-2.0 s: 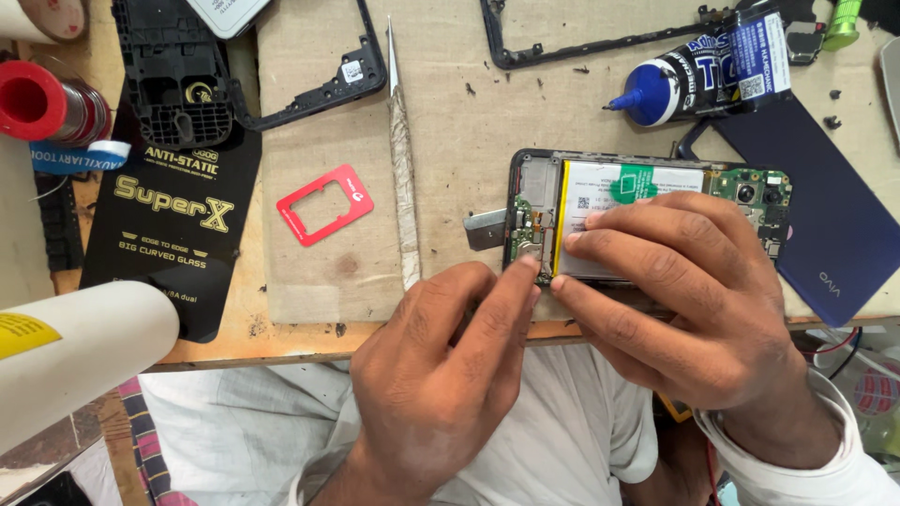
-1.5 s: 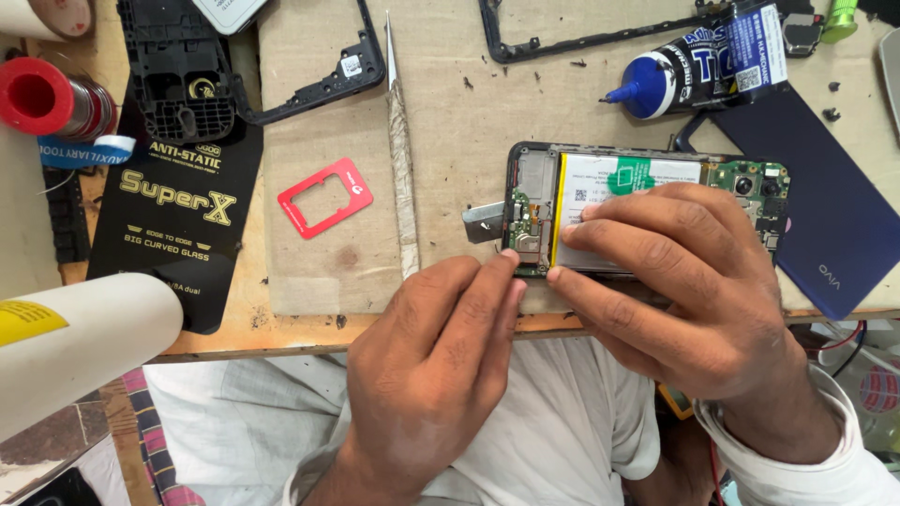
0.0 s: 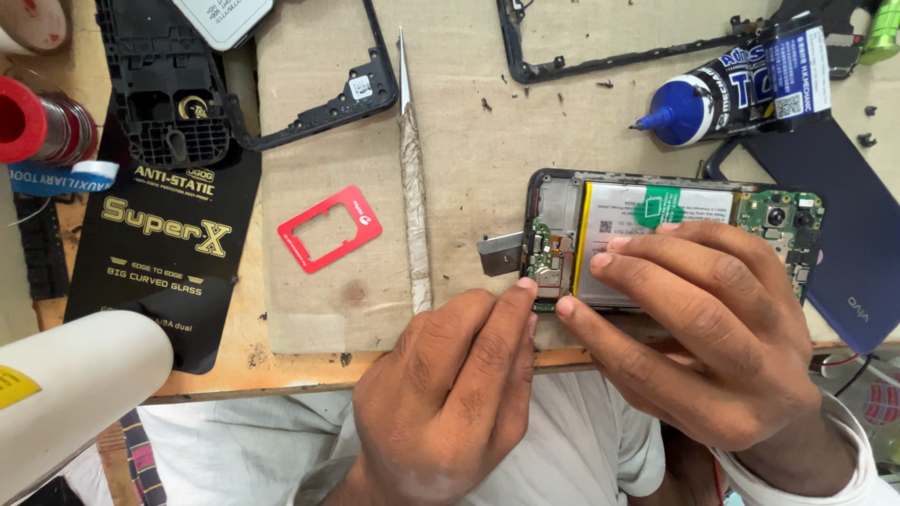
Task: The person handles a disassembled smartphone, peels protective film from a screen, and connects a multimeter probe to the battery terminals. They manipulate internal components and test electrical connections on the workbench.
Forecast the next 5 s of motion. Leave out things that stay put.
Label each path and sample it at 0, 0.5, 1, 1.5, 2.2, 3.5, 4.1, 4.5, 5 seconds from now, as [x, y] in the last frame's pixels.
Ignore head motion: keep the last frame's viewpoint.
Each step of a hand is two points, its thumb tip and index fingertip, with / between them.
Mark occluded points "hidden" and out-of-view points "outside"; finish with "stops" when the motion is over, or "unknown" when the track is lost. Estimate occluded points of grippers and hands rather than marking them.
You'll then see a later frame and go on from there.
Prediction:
opened smartphone with exposed battery: [669, 249] [667, 239] [675, 228] [676, 232] [681, 270] [675, 264] [675, 260] [674, 258] [669, 239]
left hand: [526, 323]/[524, 288] [534, 310]/[533, 282] [551, 301]/[544, 273] [542, 306]/[545, 274] [533, 355]/[543, 327] [535, 337]/[532, 296] [538, 331]/[534, 295] [532, 325]/[531, 291] [538, 302]/[539, 257]
right hand: [571, 332]/[561, 315] [574, 318]/[571, 282] [589, 227]/[589, 203] [601, 230]/[612, 205] [590, 326]/[579, 277] [585, 288]/[566, 240] [571, 280]/[573, 241] [574, 272]/[570, 235] [571, 246]/[547, 208]

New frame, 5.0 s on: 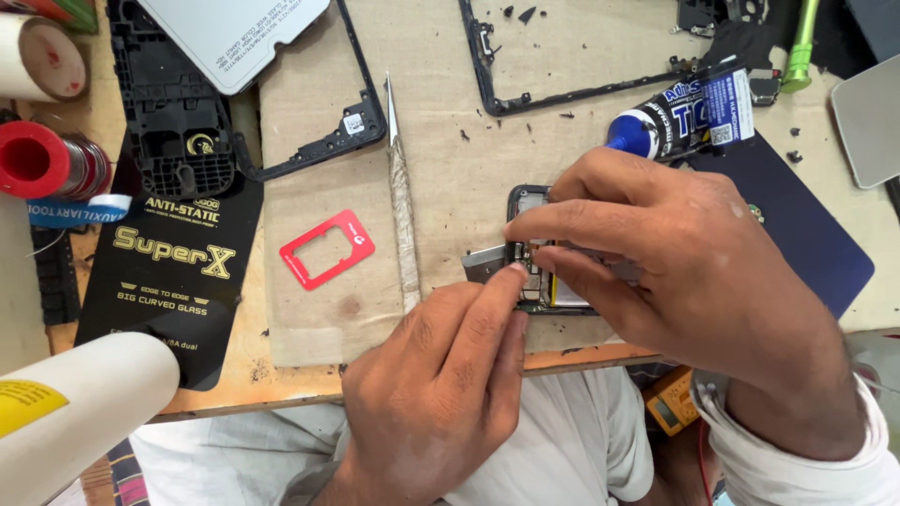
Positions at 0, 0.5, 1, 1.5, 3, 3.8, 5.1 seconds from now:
opened smartphone with exposed battery: [633, 253] [632, 254] [640, 268] [642, 268] [639, 280] [658, 283] [668, 280]
left hand: [518, 316]/[516, 274] [519, 318]/[517, 280] [519, 338]/[521, 297] [518, 342]/[519, 293] [507, 338]/[506, 302] [553, 348]/[530, 327] [555, 363]/[558, 328]
right hand: [546, 262]/[522, 228] [544, 268]/[544, 244] [550, 292]/[553, 264] [551, 296]/[550, 268] [557, 321]/[547, 281] [597, 328]/[578, 282] [592, 292]/[606, 272]

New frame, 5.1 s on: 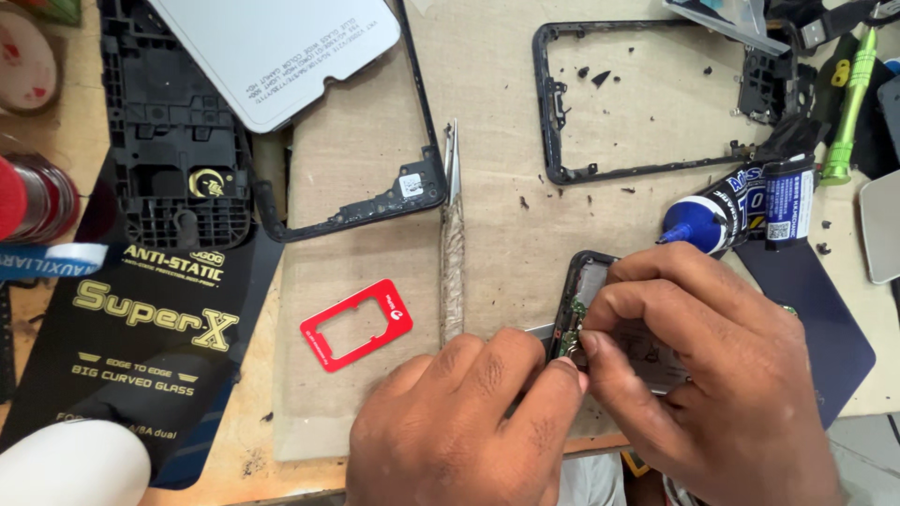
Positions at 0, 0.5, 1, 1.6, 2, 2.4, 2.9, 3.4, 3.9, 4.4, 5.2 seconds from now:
opened smartphone with exposed battery: [675, 337] [674, 340] [677, 339] [678, 345] [679, 345] [679, 346] [683, 351] [693, 364] [706, 380] [687, 364] [688, 363]
left hand: [556, 414]/[563, 378] [560, 405]/[560, 376] [555, 414]/[562, 359] [549, 406]/[566, 357] [557, 406]/[569, 358] [554, 408]/[566, 358] [551, 411]/[567, 367] [557, 430]/[574, 386] [592, 410]/[580, 397] [597, 455]/[579, 394] [575, 438]/[575, 388]
right hand: [592, 337]/[609, 320] [587, 335]/[608, 321] [618, 342]/[624, 309] [616, 358]/[617, 318] [617, 353]/[617, 318] [621, 376]/[604, 329] [626, 375]/[612, 330] [657, 397]/[625, 356] [678, 408]/[656, 382] [646, 382]/[637, 354] [624, 379]/[616, 352]

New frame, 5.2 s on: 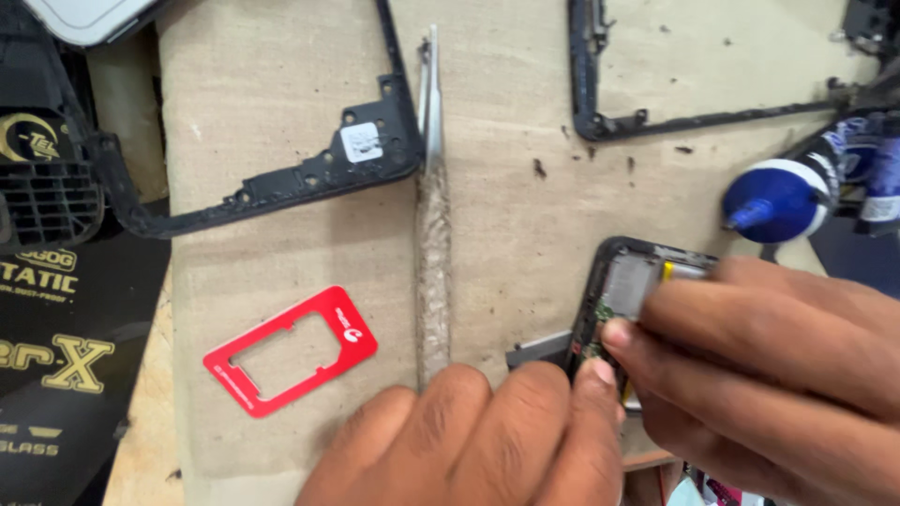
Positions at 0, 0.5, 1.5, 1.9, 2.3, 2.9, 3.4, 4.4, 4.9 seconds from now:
opened smartphone with exposed battery: [717, 344] [700, 305] [590, 500] outside outside outside outside outside outside
left hand: [581, 430]/[585, 375] [575, 352]/[567, 305] [537, 464]/[569, 396] outside outside outside outside outside outside
right hand: [635, 355]/[630, 328] [650, 382]/[714, 259] [547, 484]/[549, 387] outside outside/[552, 501] outside/[541, 504] outside/[531, 498] outside outside

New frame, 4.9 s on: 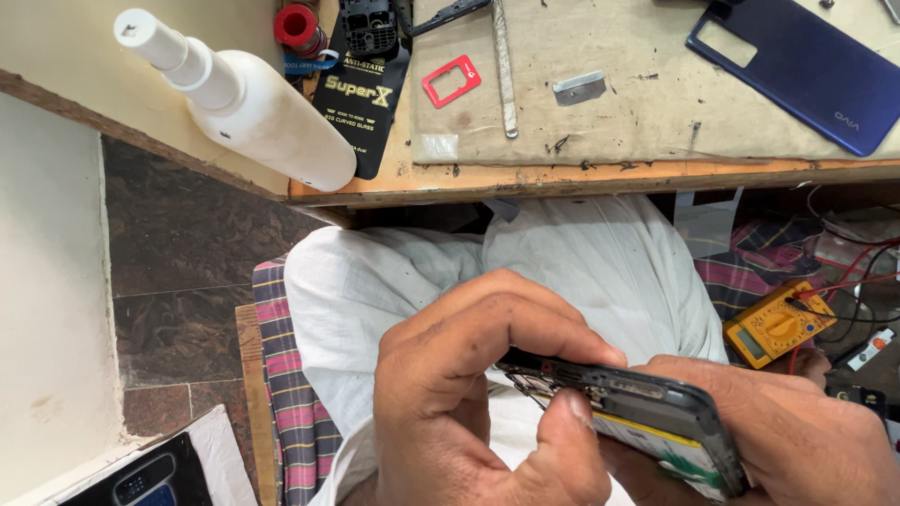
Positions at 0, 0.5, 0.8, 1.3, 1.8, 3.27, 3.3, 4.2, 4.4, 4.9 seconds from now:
opened smartphone with exposed battery: [644, 439] [637, 441] [644, 444] [643, 445] [632, 404] [615, 250] [613, 235] [637, 172] [642, 168] [646, 138]
left hand: [574, 407]/[593, 357] [568, 414]/[589, 358] [569, 409]/[595, 351] [572, 413]/[599, 363] [552, 369]/[577, 315] [556, 241]/[552, 235] [547, 228]/[544, 224] [609, 231]/[624, 209] [622, 228]/[641, 205] [657, 221]/[664, 180]
right hand: [610, 445]/[618, 393] [602, 456]/[608, 384] [605, 457]/[618, 390] [607, 461]/[609, 393] [613, 444]/[615, 361] [734, 216]/[734, 180] [785, 160]/[794, 136] outside outside outside

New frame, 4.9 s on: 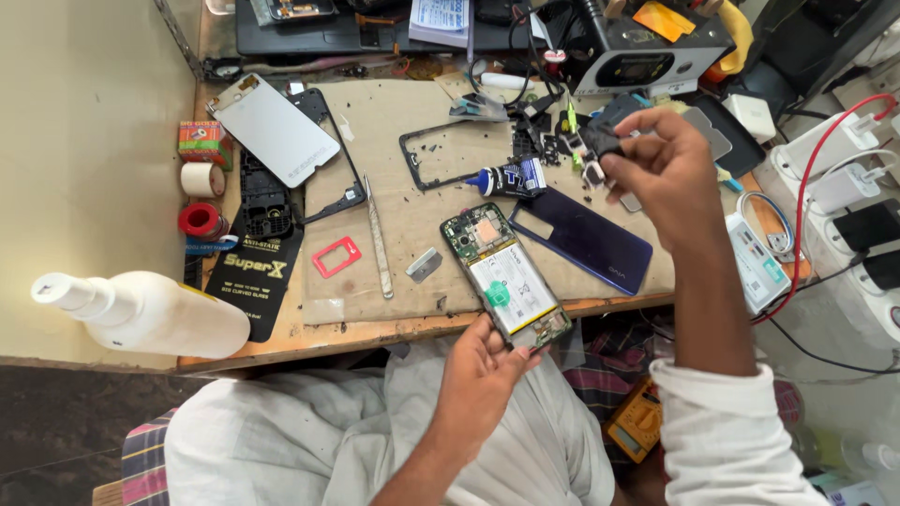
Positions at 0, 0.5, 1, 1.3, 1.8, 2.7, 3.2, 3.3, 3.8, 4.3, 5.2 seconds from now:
opened smartphone with exposed battery: [505, 280] [511, 265] [509, 264] [508, 265] [508, 263] [508, 273] [502, 281] [501, 280] [495, 278] [494, 288] [481, 291]
black speaker cover module: [600, 148] [594, 293] [565, 312] [551, 320] [555, 308] [548, 315] [538, 324] [537, 325] [539, 324] [587, 376] [568, 386]
left hand: [524, 346]/[525, 311] [544, 337]/[541, 312] [550, 349]/[541, 305] [550, 346]/[542, 305] [542, 328]/[541, 310] [531, 318]/[532, 317] [515, 325]/[523, 321] [514, 325]/[523, 320] [510, 332]/[519, 321] [516, 351]/[517, 339] [503, 352]/[509, 341]
right hand: [609, 162]/[619, 136] [606, 298]/[598, 285] [566, 313]/[557, 299] [555, 320]/[550, 302] [557, 322]/[557, 268] [608, 298]/[615, 295] [579, 326]/[570, 297] [561, 344]/[554, 305] [552, 328]/[556, 312] [594, 368]/[583, 336] [561, 376]/[550, 330]

